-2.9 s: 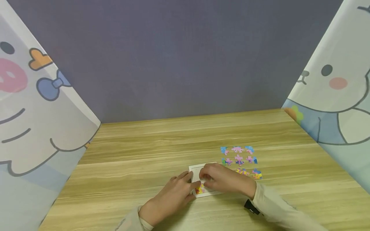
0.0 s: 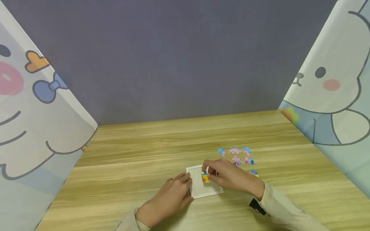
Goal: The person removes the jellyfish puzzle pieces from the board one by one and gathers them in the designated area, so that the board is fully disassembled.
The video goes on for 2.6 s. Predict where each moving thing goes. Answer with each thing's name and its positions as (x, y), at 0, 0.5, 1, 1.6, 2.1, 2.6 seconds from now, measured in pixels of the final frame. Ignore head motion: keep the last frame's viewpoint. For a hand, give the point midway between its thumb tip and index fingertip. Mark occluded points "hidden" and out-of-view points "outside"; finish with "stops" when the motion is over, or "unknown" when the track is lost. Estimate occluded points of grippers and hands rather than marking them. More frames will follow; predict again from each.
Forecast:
yellow and blue puzzle piece: (206, 178) (219, 167) (224, 164) (224, 170) (225, 172) (225, 174)
right hand: (206, 179) (220, 168) (225, 164) (226, 169) (225, 173) (227, 172)

